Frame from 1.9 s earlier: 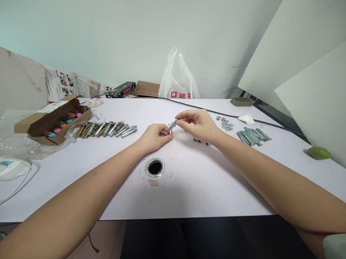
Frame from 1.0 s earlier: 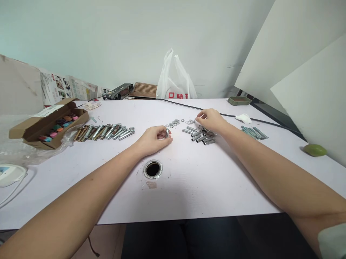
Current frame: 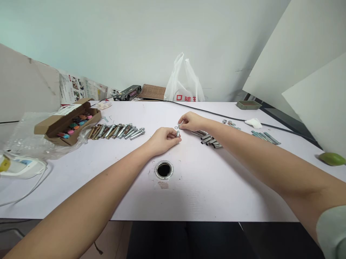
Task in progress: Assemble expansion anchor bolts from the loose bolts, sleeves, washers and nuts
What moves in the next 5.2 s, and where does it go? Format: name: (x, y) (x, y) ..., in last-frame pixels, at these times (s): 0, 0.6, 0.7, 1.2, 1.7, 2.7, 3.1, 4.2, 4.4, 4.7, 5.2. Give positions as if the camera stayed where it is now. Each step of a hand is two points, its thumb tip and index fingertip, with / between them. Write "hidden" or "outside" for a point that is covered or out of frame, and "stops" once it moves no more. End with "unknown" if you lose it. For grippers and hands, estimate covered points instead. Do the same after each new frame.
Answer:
right hand: (180, 128)/(179, 126) (179, 128)/(180, 127) (179, 129)/(180, 127) (179, 126)/(180, 126) (177, 131)/(178, 134) (223, 123)/(227, 124) (221, 123)/(226, 125) (176, 138)/(177, 129) (178, 136)/(179, 135) (182, 128)/(185, 139) (190, 121)/(199, 143)

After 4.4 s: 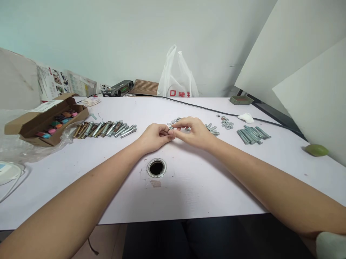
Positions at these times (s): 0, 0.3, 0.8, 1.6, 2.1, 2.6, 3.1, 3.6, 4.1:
steel anchor bolt: (169, 131) (170, 131) (171, 132) (131, 110) hidden hidden hidden (173, 138) (174, 132)
steel expansion sleeve: hidden hidden hidden hidden hidden hidden hidden (188, 130) (182, 124)
steel hex nut: (170, 128) (171, 129) (171, 130) (131, 108) hidden hidden hidden hidden hidden
left hand: (177, 137)/(170, 139) (177, 138)/(171, 139) (177, 138)/(172, 138) (140, 113)/(130, 120) (124, 120)/(100, 121) (134, 110)/(132, 110) (180, 130)/(179, 132) (179, 133)/(174, 136) (180, 137)/(174, 143)
right hand: (171, 133)/(172, 132) (174, 124)/(179, 136) (182, 117)/(192, 139) (202, 112)/(205, 126) (236, 117)/(245, 120) (235, 137)/(243, 133) (176, 136)/(180, 143) (191, 134)/(193, 134) (183, 127)/(179, 129)

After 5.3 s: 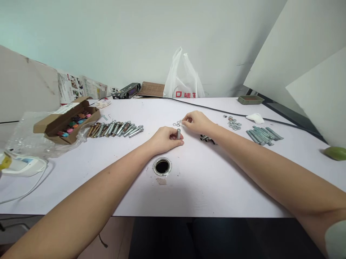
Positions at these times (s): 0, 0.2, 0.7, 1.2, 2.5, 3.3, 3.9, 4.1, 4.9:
right hand: (184, 122)/(183, 124) (182, 123)/(183, 123) (186, 124)/(188, 125) (184, 124)/(186, 126) (206, 127)/(206, 128) (179, 127)/(186, 133) (226, 114)/(228, 114) (223, 118)/(226, 117) (183, 129)/(178, 126)

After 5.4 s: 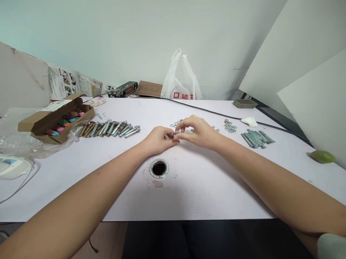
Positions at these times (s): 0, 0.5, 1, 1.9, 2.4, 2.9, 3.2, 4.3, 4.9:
steel anchor bolt: hidden hidden hidden hidden hidden hidden (180, 137) (178, 133) (175, 131)
steel expansion sleeve: hidden hidden hidden (196, 132) (196, 132) (196, 132) (193, 130) (181, 124) (176, 128)
left hand: (181, 141)/(174, 145) (181, 142)/(175, 143) (180, 142)/(177, 141) (107, 124)/(91, 121) (104, 125)/(83, 121) (120, 100)/(108, 103) (190, 132)/(189, 132) (186, 138)/(178, 144) (186, 142)/(182, 142)
right hand: (175, 137)/(176, 133) (181, 120)/(186, 137) (189, 111)/(197, 136) (224, 112)/(230, 124) (244, 140)/(252, 135) (233, 132)/(244, 135) (179, 136)/(181, 142) (181, 128)/(176, 124) (181, 131)/(178, 131)

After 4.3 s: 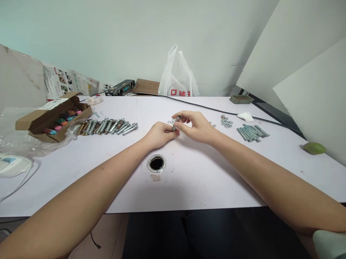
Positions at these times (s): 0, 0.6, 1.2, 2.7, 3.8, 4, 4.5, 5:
left hand: (182, 134)/(175, 140) (182, 137)/(178, 137) (181, 133)/(179, 133) (180, 135)/(177, 136) (181, 136)/(178, 137) (181, 136)/(178, 137) (180, 136)/(178, 137) (177, 135)/(174, 136)
right hand: (177, 124)/(172, 120) (177, 126)/(174, 127) (178, 121)/(181, 121) (175, 124)/(192, 123) (215, 118)/(221, 118) (196, 119)/(197, 119) (185, 120)/(179, 119) (197, 117)/(198, 119)

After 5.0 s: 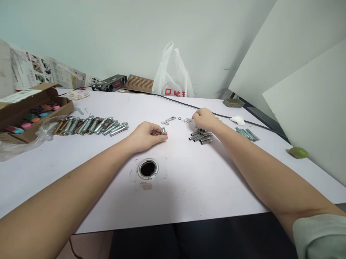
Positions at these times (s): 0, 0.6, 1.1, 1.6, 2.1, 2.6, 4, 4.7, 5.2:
steel hex nut: hidden hidden hidden hidden (167, 123) hidden (163, 130) stops
left hand: (171, 138)/(168, 138) (169, 139)/(167, 139) (169, 139)/(168, 139) (169, 139)/(167, 139) (169, 139)/(166, 141) (168, 139)/(164, 141) (169, 140)/(162, 142) (168, 140)/(164, 142) (169, 141)/(160, 142)
right hand: (192, 119)/(192, 121) (187, 121)/(190, 124) (170, 120)/(179, 125) (162, 125)/(170, 130) (169, 123)/(166, 120) unknown

